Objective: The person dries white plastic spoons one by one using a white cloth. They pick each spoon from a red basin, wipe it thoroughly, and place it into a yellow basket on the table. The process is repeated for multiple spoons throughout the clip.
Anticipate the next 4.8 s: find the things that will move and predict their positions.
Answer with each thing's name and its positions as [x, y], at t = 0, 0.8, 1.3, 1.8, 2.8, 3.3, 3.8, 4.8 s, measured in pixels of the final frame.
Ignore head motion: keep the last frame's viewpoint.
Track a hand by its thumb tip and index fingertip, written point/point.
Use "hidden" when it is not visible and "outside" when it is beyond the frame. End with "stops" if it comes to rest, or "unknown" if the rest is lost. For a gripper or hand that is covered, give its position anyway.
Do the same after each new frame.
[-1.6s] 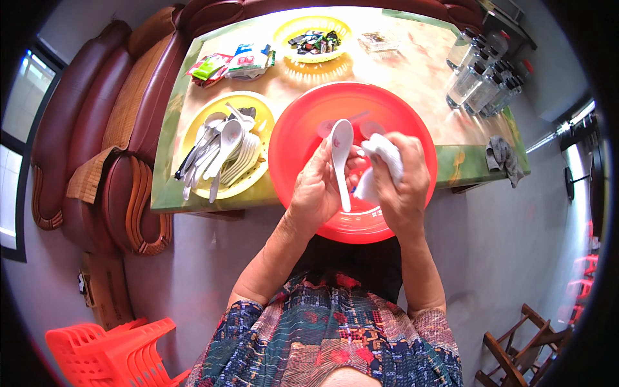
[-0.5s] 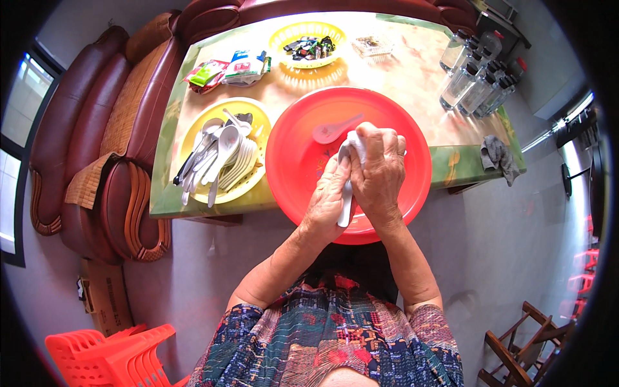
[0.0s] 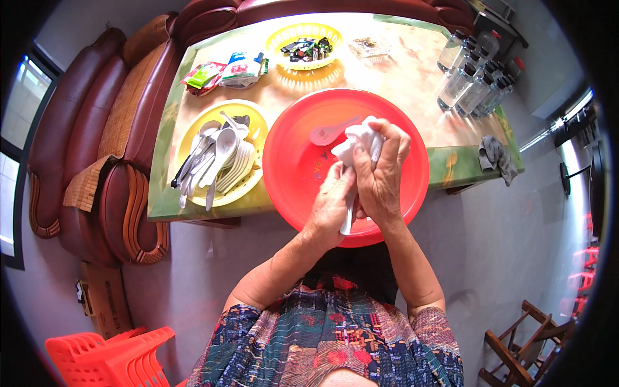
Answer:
white cloth: [356, 141] [352, 181] [352, 195] [369, 188] [369, 177] [383, 155] [359, 163] [338, 182]
white soup spoon with flower print: [349, 205] [340, 195] [340, 179] [337, 181] [349, 202] [354, 179] [342, 190] [335, 156]
left hand: [343, 161]/[360, 157] [321, 159]/[357, 162] [331, 159]/[344, 153] [330, 162]/[345, 164] [356, 185]/[366, 203] [347, 174]/[360, 177] [330, 164]/[348, 157] [318, 150]/[330, 134]
right hand: [362, 146]/[374, 123] [354, 184]/[353, 165] [343, 202]/[343, 187] [368, 193]/[370, 171] [356, 181]/[358, 159] [379, 142]/[378, 129] [351, 173]/[371, 140] [338, 186]/[347, 161]

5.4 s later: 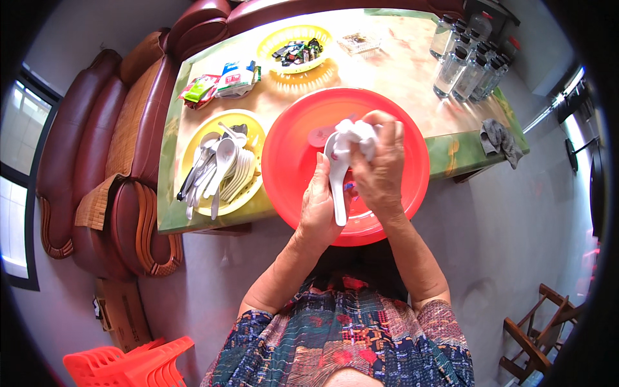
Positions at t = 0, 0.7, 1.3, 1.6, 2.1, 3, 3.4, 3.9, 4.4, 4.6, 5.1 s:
white cloth: [356, 137] [380, 146] [344, 174] [343, 174] [348, 157] [356, 162] [351, 208] [374, 215] [371, 215] [379, 210] [431, 194]
white soup spoon with flower print: [337, 174] [337, 177] [331, 178] [333, 176] [342, 192] [329, 174] [326, 173] [254, 149] [204, 161] hidden hidden
left hand: [316, 155]/[343, 142] [318, 159]/[343, 148] [315, 160]/[339, 147] [320, 161]/[342, 147] [325, 162]/[348, 148] [313, 157]/[338, 147] [310, 153]/[334, 144] [260, 149]/[258, 137] [221, 157]/[212, 149] [225, 156]/[214, 151] [283, 151]/[280, 140]
right hand: [350, 141]/[364, 122] [381, 142]/[387, 123] [342, 195]/[338, 161] [340, 187]/[338, 160] [345, 170]/[346, 147] [348, 167]/[350, 148] [344, 208]/[336, 194] [375, 223]/[364, 198] [372, 221]/[362, 196] [379, 217]/[371, 192] [435, 199]/[432, 171]

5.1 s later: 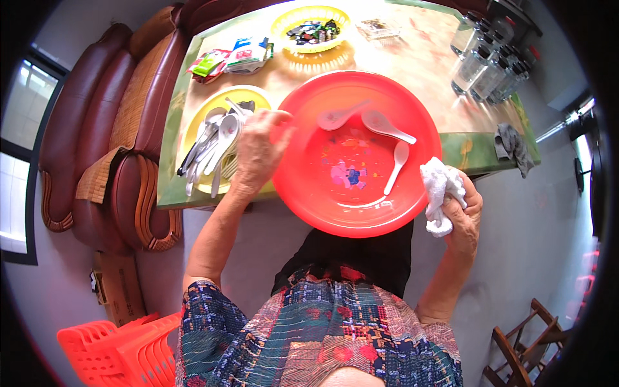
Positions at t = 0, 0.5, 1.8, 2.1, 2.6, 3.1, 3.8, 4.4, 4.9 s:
white cloth: [440, 192] [453, 200] [373, 146] [393, 139] [379, 134] [364, 161] [367, 157] [372, 150] [368, 156]
small white plastic spoon: [398, 164] [399, 161] hidden [366, 166] [365, 152] [363, 138] [363, 131] hidden hidden
left hand: [290, 131]/[287, 120] [390, 177]/[379, 171] [359, 163]/[364, 150] [362, 174]/[367, 162] [359, 171]/[366, 156] [348, 170]/[360, 150] [341, 149]/[362, 147] [342, 149]/[354, 136] [346, 155]/[361, 145]
right hand: [444, 198]/[443, 167] [458, 203]/[457, 176] [369, 168]/[362, 138] [399, 143]/[391, 114] [375, 159]/[369, 128] [361, 182]/[354, 153] [364, 176]/[365, 137] [372, 155]/[384, 129] [357, 168]/[359, 142]

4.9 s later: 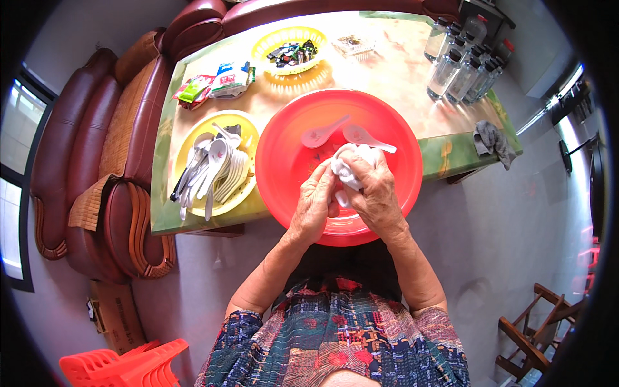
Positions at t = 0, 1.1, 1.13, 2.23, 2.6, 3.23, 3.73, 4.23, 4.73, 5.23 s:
white cloth: [352, 168] [332, 205] [332, 206] [355, 167] [370, 158] [365, 159] [386, 153] [363, 165] [345, 182] [340, 171]
small white plastic spoon: hidden [328, 168] [328, 168] [337, 181] [351, 173] [351, 177] [343, 160] [345, 152] [318, 159] [312, 155]
left hand: [330, 169]/[344, 158] [293, 157]/[341, 152] [291, 156]/[341, 153] [333, 169]/[348, 165] [344, 174]/[352, 171] [346, 189]/[345, 209] [338, 174]/[346, 174] [345, 178]/[347, 156] [318, 155]/[335, 152] [315, 157]/[334, 151]
right hand: [343, 180]/[342, 156] [338, 216]/[324, 196] [337, 218]/[323, 197] [350, 179]/[354, 152] [361, 164]/[364, 143] [354, 167]/[356, 146] [380, 144]/[377, 133] [347, 163]/[348, 153] [347, 197]/[344, 175] [330, 179]/[333, 164]

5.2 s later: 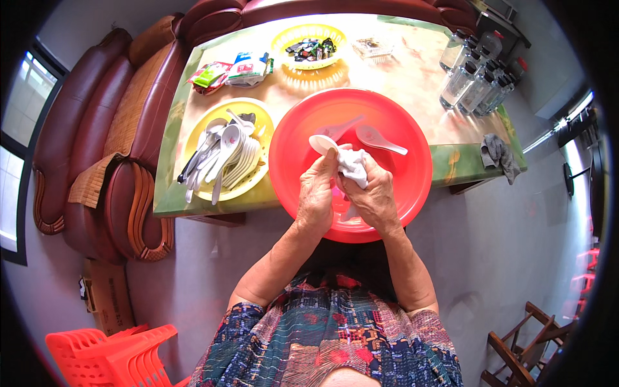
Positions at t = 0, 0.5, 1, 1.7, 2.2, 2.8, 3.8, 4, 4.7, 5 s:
white cloth: [352, 166] [373, 184] [343, 170] [342, 189] [369, 193] [411, 184] [437, 196] [435, 198] [426, 198] [434, 202]
small white plastic spoon: [326, 149] [286, 133] [328, 149] [336, 150] [253, 145] hidden hidden hidden hidden hidden
white soup spoon with flower print: [378, 140] [378, 140] [378, 140] [378, 140] [378, 140] [378, 140] [375, 143] [360, 151] [346, 152] [361, 142]
left hand: [329, 150]/[347, 147] [293, 136]/[312, 134] [328, 160]/[341, 151] [331, 152]/[332, 156] [245, 153]/[239, 147] [293, 136]/[287, 124] [364, 173]/[368, 169] [338, 177]/[347, 172] [318, 154]/[318, 154] [320, 144]/[324, 141]
right hand: [342, 174]/[345, 160] [359, 188]/[363, 168] [337, 183]/[348, 148] [333, 193]/[335, 180] [368, 189]/[366, 181] [419, 174]/[411, 166] [447, 190]/[440, 178] [444, 190]/[436, 180] [435, 190]/[427, 181] [444, 193]/[434, 184]

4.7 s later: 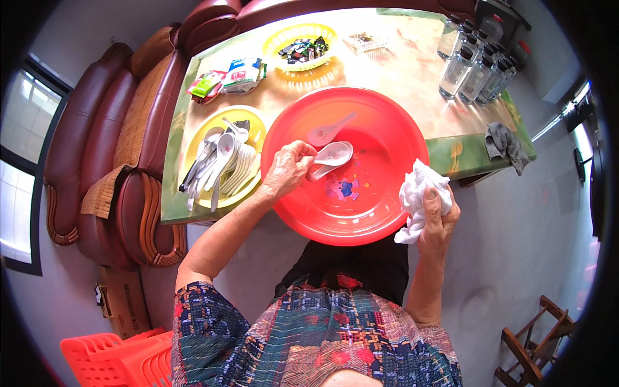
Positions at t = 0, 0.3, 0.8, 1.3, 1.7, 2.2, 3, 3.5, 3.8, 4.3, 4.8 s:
white cloth: [422, 197] [430, 201] [441, 200] [443, 192] [447, 176] [394, 137] [353, 146] [366, 137] [345, 170] [349, 157] [366, 146]
white soup spoon with flower print: [329, 155] [333, 144] [331, 132] [317, 134] [312, 139] [338, 135] [339, 156] [344, 162] [337, 146] hidden hidden
left hand: [313, 156]/[314, 156] [311, 147]/[315, 144] [302, 144]/[305, 136] [298, 151]/[299, 141] [299, 161]/[299, 154] [324, 159]/[325, 153] [346, 171]/[353, 163] [348, 175]/[359, 168] [317, 155]/[350, 167] [347, 167]/[364, 172] [356, 172]/[369, 182]
right hand: [429, 188]/[422, 179] [441, 192]/[431, 181] [452, 191]/[442, 185] [454, 181]/[445, 173] [456, 168]/[449, 162] [386, 138]/[392, 121] [359, 163]/[350, 138] [363, 151]/[361, 132] [351, 185]/[341, 167] [352, 175]/[348, 153] [383, 138]/[366, 126]

